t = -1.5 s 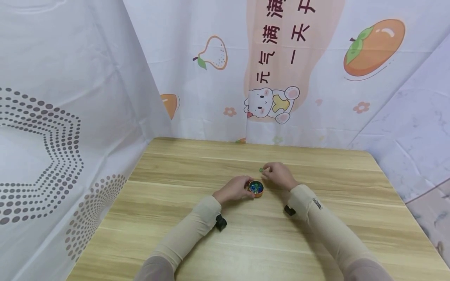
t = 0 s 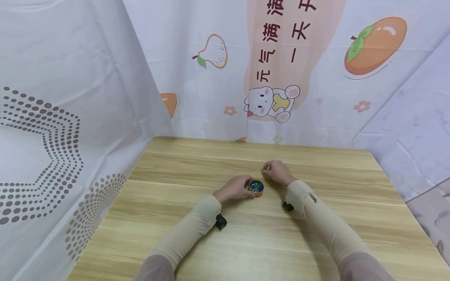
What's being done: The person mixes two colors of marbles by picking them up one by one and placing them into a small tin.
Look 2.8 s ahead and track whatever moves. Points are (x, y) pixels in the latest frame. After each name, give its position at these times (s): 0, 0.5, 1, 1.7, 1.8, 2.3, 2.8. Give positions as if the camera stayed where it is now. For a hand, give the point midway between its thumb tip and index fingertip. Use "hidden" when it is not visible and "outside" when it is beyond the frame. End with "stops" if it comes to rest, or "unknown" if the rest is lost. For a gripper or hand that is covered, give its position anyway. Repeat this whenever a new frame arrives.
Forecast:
green glass marble: (263, 170) (263, 172) (263, 174) (261, 177) (261, 178) (261, 182) (261, 184)
right hand: (262, 172) (262, 174) (262, 175) (260, 178) (261, 179) (259, 184) (260, 186)

